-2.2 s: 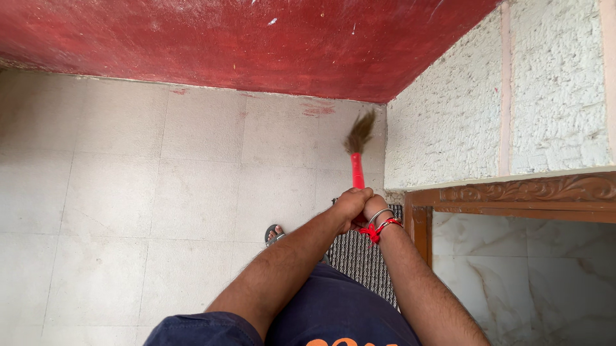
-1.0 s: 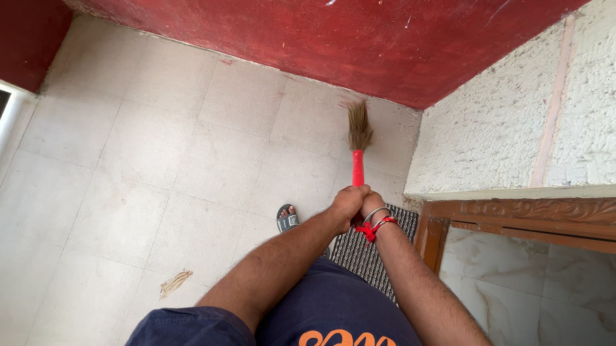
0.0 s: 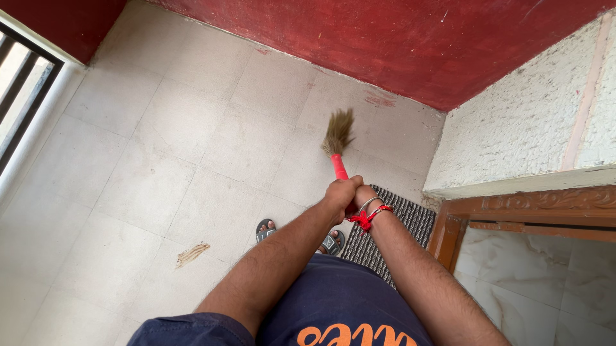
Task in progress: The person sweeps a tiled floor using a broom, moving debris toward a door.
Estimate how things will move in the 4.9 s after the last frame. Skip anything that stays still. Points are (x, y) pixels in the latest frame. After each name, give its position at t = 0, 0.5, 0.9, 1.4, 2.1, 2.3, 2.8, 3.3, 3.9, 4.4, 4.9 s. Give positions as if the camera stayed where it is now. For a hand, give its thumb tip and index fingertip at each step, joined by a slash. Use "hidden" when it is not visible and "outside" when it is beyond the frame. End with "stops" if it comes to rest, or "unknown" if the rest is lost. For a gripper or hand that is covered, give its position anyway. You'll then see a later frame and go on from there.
grass broom with red handle: (337, 160) (309, 166) (274, 147) (296, 156) (334, 125) (327, 127) (312, 85) (286, 89) (264, 71) (210, 54) (239, 79)
left hand: (361, 179)/(360, 187) (330, 187)/(330, 194) (307, 182)/(303, 188) (314, 182)/(313, 189) (340, 153)/(341, 160) (337, 146)/(339, 154) (331, 125)/(332, 131) (298, 106)/(300, 114) (273, 92)/(277, 98) (250, 77)/(249, 84) (251, 81)/(255, 89)
right hand: (346, 182)/(341, 191) (324, 191)/(316, 199) (307, 185)/(299, 188) (312, 185)/(306, 192) (335, 159)/(327, 163) (333, 155)/(326, 161) (325, 134)/(318, 136) (297, 122)/(292, 129) (272, 103)/(269, 112) (255, 95)/(251, 102) (255, 103)/(252, 109)

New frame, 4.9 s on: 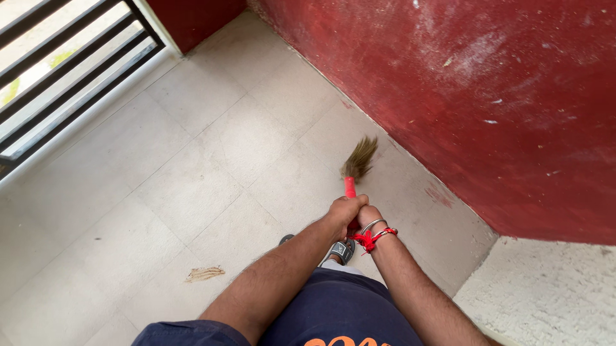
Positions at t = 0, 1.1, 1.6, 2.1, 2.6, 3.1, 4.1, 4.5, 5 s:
grass broom with red handle: (349, 181) (330, 161) (345, 137) (295, 107) (266, 130) (295, 93) (335, 77) (319, 81) (313, 50)
left hand: (368, 200)/(366, 205) (365, 190)/(357, 193) (366, 166)/(362, 168) (333, 144)/(331, 148) (309, 140)/(305, 147) (322, 126)/(320, 130) (354, 101)/(351, 105) (340, 97)/(338, 103) (334, 67)/(332, 73)
right hand: (350, 201)/(344, 205) (344, 192)/(337, 197) (349, 167)/(342, 173) (322, 144)/(313, 153) (299, 148)/(295, 156) (314, 134)/(308, 138) (341, 109)/(333, 116) (328, 113)/(324, 119) (324, 85)/(318, 93)

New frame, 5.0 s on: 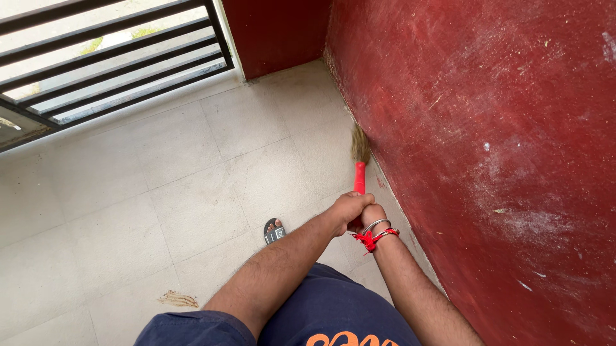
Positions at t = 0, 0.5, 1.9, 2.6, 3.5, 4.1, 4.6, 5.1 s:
grass broom with red handle: (360, 166) (300, 131) (348, 90) (308, 71) (273, 63) (281, 103) (289, 87) (260, 119)
left hand: (374, 201)/(369, 203) (341, 162)/(337, 169) (371, 94)/(367, 102) (353, 90)/(350, 98) (328, 69)/(323, 80) (325, 98)/(323, 108) (337, 98)/(333, 105) (303, 111)/(300, 120)
right hand: (359, 199)/(350, 202) (330, 168)/(324, 174) (353, 109)/(349, 117) (338, 109)/(335, 112) (313, 88)/(308, 94) (315, 117)/(315, 126) (323, 113)/(319, 121) (296, 129)/(296, 138)

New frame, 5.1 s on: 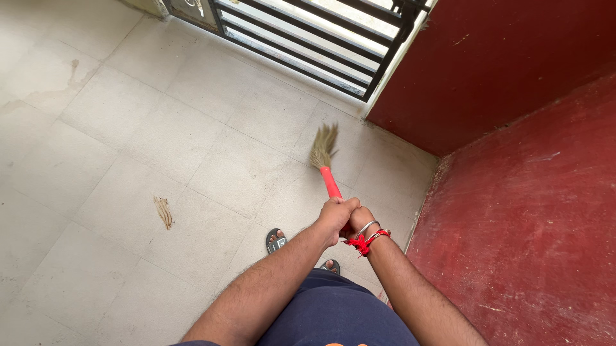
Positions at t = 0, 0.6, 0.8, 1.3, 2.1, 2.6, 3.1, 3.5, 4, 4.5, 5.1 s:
grass broom with red handle: (325, 171) (329, 133) (339, 152) (304, 118) (292, 134) (278, 121) (252, 163) (246, 150) (291, 202) (234, 197) (245, 196)
left hand: (359, 203)/(351, 205) (352, 179)/(345, 180) (357, 177)/(353, 181) (336, 145)/(331, 151) (318, 145)/(316, 154) (307, 147)/(305, 153) (272, 178)/(273, 185) (292, 183)/(289, 186) (306, 228)/(305, 231) (274, 235)/(272, 234) (245, 221)/(246, 225)
right hand: (344, 204)/(338, 209) (339, 178)/(332, 178) (344, 177)/(338, 180) (325, 157)/(320, 161) (309, 158)/(306, 167) (301, 155)/(296, 162) (274, 187)/(273, 194) (281, 184)/(279, 189) (301, 220)/(297, 228) (266, 226)/(261, 232) (260, 215)/(252, 219)

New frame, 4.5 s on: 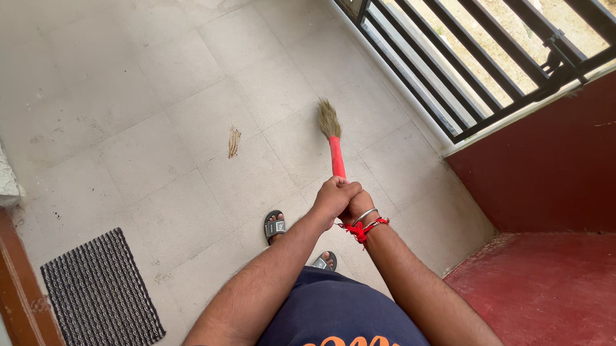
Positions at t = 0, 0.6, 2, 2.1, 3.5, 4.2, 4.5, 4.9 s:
grass broom with red handle: (335, 142) (336, 150) (334, 85) (346, 70) (381, 40) (333, 32) (360, 24) (377, 57)
left hand: (359, 187)/(352, 188) (336, 165)/(332, 170) (360, 118)/(353, 123) (373, 114)/(364, 119) (396, 68)/(388, 83) (363, 48)/(358, 59) (379, 40)/(372, 57) (393, 53)/(384, 67)
right hand: (342, 183)/(334, 185) (334, 175)/(324, 176) (346, 129)/(339, 132) (353, 122)/(346, 126) (379, 86)/(372, 90) (353, 80)/(347, 85) (366, 72)/(359, 77) (376, 84)/(372, 89)

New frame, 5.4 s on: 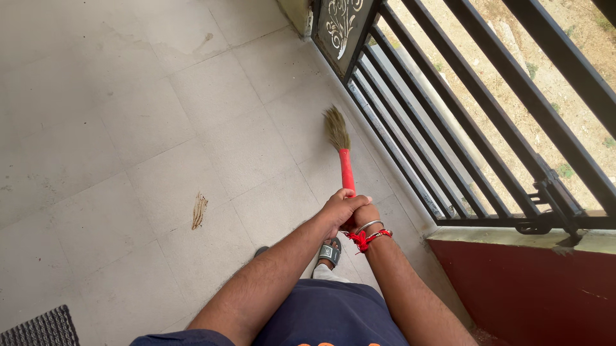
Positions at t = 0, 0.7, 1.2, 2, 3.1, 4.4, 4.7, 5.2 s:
grass broom with red handle: (345, 154) (344, 150) (350, 134) (278, 177) (267, 237) (273, 187) (292, 158) (278, 163)
left hand: (370, 198)/(357, 194) (362, 172)/(354, 178) (364, 180)/(359, 181) (306, 229)/(302, 230) (296, 299)/(292, 287) (319, 220)/(316, 219) (330, 197)/(329, 201) (311, 179)/(306, 188)
right hand: (353, 196)/(344, 197) (341, 177)/(335, 183) (345, 180)/(338, 183) (301, 216)/(293, 221) (287, 273)/(276, 277) (306, 219)/(303, 224) (316, 196)/(312, 203) (302, 185)/(299, 192)

